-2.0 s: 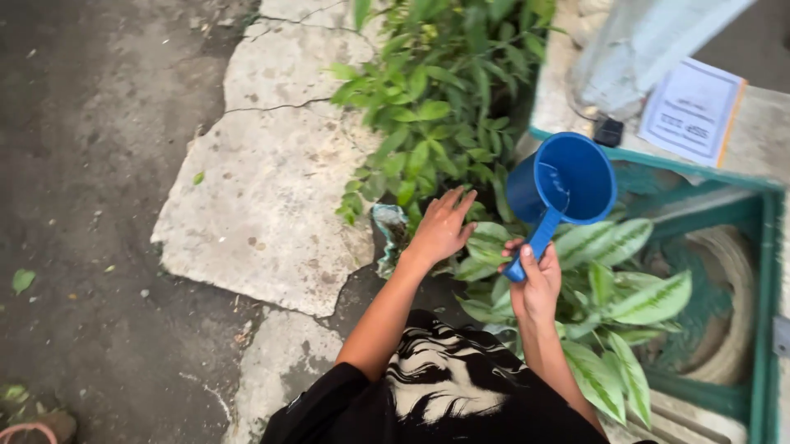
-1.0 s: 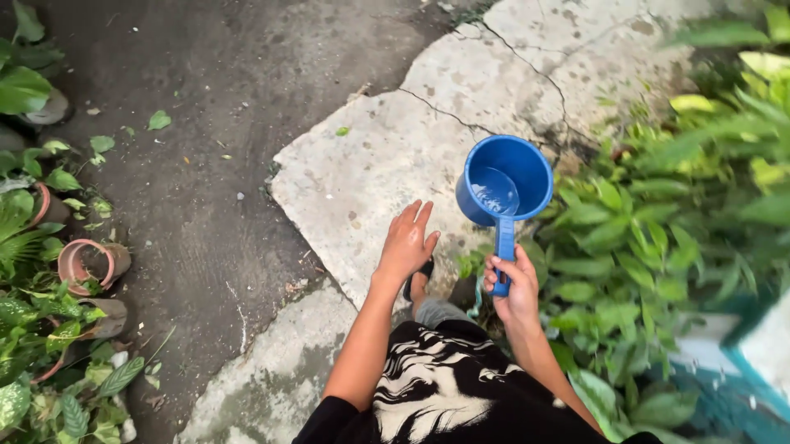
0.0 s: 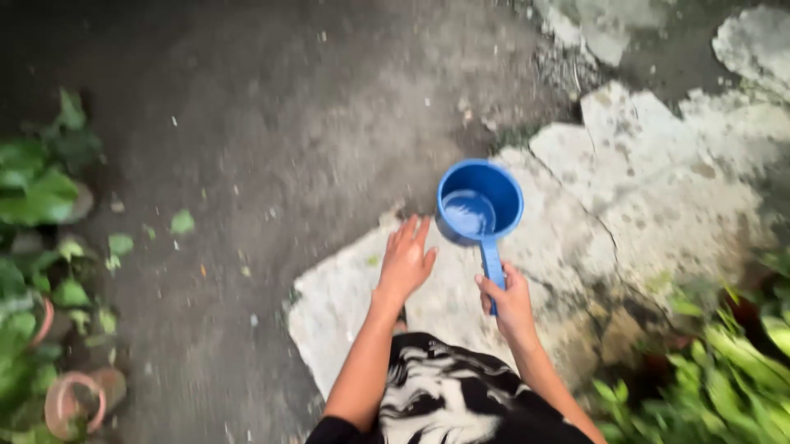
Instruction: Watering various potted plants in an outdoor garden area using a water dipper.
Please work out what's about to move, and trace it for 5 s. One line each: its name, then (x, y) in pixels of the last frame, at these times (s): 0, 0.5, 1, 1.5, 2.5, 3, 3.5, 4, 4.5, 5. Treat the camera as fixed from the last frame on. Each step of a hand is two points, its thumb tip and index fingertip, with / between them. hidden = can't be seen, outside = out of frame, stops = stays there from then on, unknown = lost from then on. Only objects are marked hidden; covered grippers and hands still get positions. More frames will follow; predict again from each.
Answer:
blue plastic water dipper: (479, 206) (460, 89) outside outside outside outside outside outside outside outside
left hand: (435, 251)/(425, 218) (430, 124)/(421, 97) (460, 12)/outside outside outside outside outside outside outside outside
right hand: (477, 277)/(485, 269) (465, 145)/(467, 138) (500, 18)/(501, 16) outside outside outside outside outside outside outside

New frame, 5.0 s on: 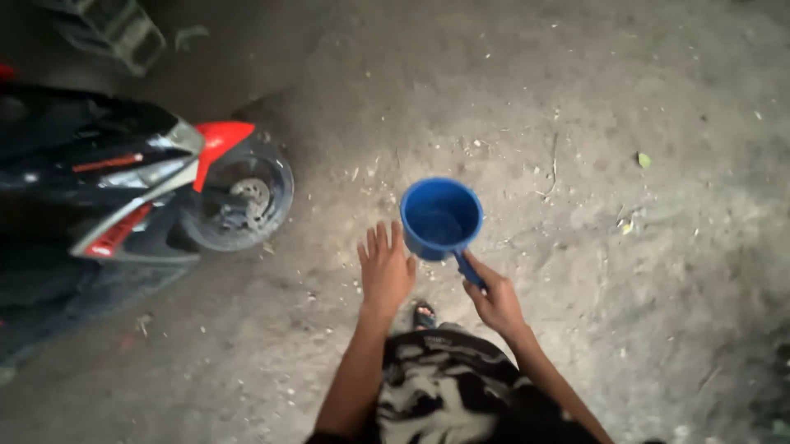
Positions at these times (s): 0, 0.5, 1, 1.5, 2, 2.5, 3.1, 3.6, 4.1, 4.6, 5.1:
blue plastic water dipper: (441, 221) (421, 48) outside outside outside outside outside outside outside outside outside
left hand: (413, 259)/(393, 221) (405, 87)/(390, 50) outside outside outside outside outside outside outside outside outside
right hand: (467, 281)/(466, 250) (444, 93)/(443, 70) outside outside outside outside outside outside outside outside outside

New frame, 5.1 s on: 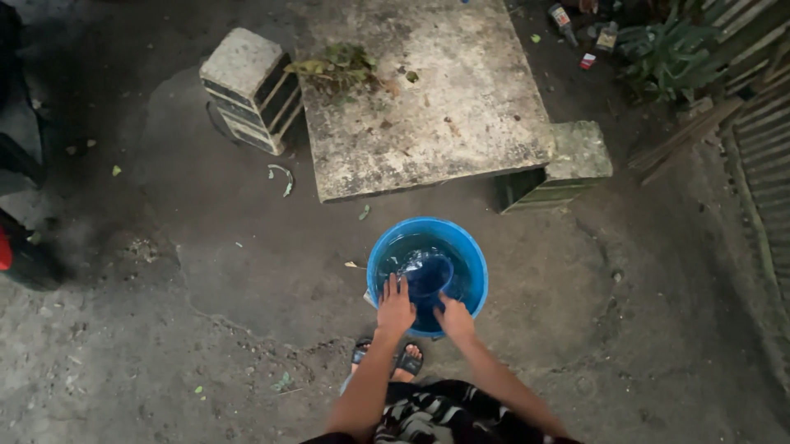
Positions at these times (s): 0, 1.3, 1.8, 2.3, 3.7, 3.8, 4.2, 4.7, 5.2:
blue plastic water dipper: (428, 276) (376, 292) (153, 402) outside outside outside outside outside outside
left hand: (412, 305)/(402, 274) (329, 329)/(303, 295) outside outside outside outside outside outside outside
right hand: (435, 307)/(439, 291) (392, 344)/(396, 342) outside/(212, 442) outside outside outside outside outside outside

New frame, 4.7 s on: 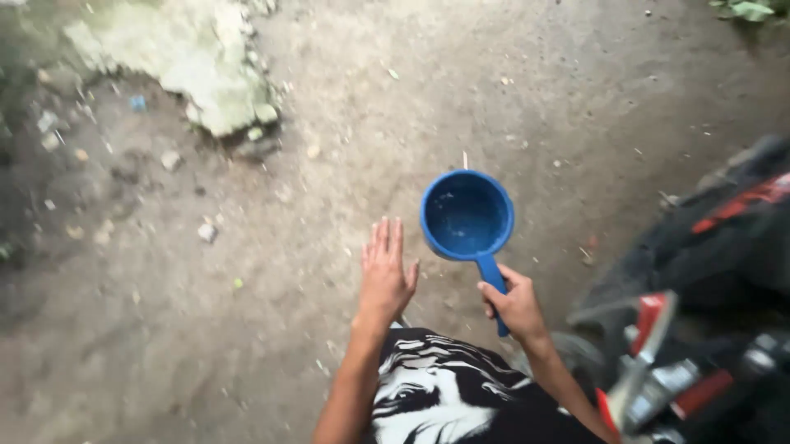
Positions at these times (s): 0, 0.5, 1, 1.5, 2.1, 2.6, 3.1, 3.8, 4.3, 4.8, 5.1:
blue plastic water dipper: (468, 221) (441, 89) outside outside outside outside outside outside outside outside outside
left hand: (417, 263)/(395, 219) (402, 111)/(390, 73) (405, 17)/outside outside outside outside outside outside outside outside outside
right hand: (480, 284)/(482, 286) (450, 136)/(450, 135) (444, 34)/(445, 34) outside outside outside outside outside outside outside outside

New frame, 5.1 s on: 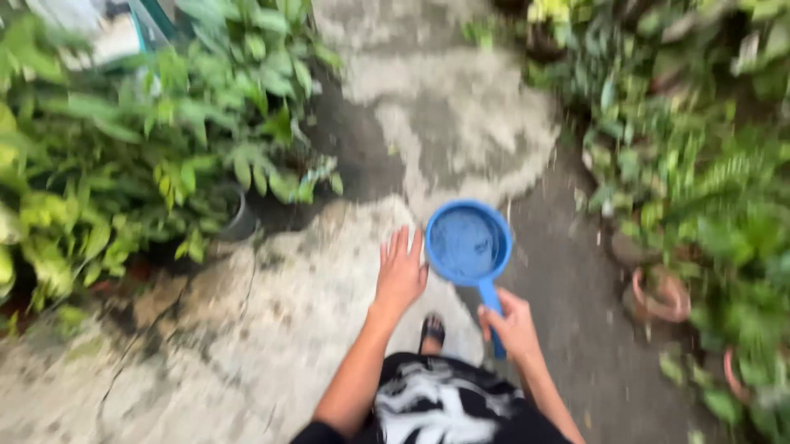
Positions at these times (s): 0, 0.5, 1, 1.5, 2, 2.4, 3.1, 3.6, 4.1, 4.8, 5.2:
blue plastic water dipper: (468, 247) (474, 116) (452, 10) outside outside outside outside outside outside outside outside
left hand: (424, 269)/(416, 230) (439, 145)/(426, 117) (422, 28)/(414, 1) outside outside outside outside outside outside outside outside
right hand: (482, 310)/(481, 308) (490, 161)/(487, 156) (467, 44)/(466, 44) outside outside outside outside outside outside outside outside

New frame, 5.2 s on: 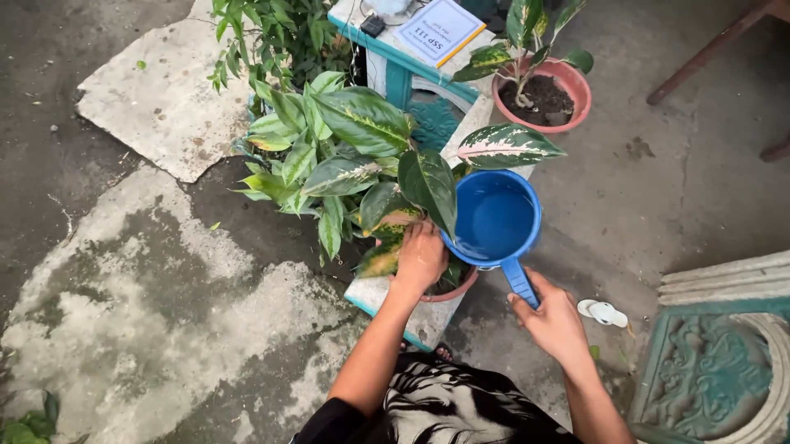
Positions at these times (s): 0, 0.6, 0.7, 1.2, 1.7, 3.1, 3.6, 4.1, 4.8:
blue plastic water dipper: (491, 223) (493, 224) (498, 226) (599, 238) (662, 214) (628, 34) (618, 26) (622, 23) (625, 32)
left hand: (443, 250)/(438, 217) (439, 247)/(436, 220) (442, 251)/(443, 223) (538, 258)/(535, 223) (590, 234)/(588, 200) (571, 83)/(562, 63) (569, 83)/(560, 54) (561, 81)/(555, 60) (568, 82)/(558, 55)
right hand: (512, 298)/(518, 270) (510, 297)/(510, 275) (516, 302)/(512, 285) (624, 313)/(616, 299) (701, 293)/(682, 267) (670, 77)/(659, 61) (659, 67)/(650, 52) (655, 69)/(648, 51) (657, 82)/(646, 73)

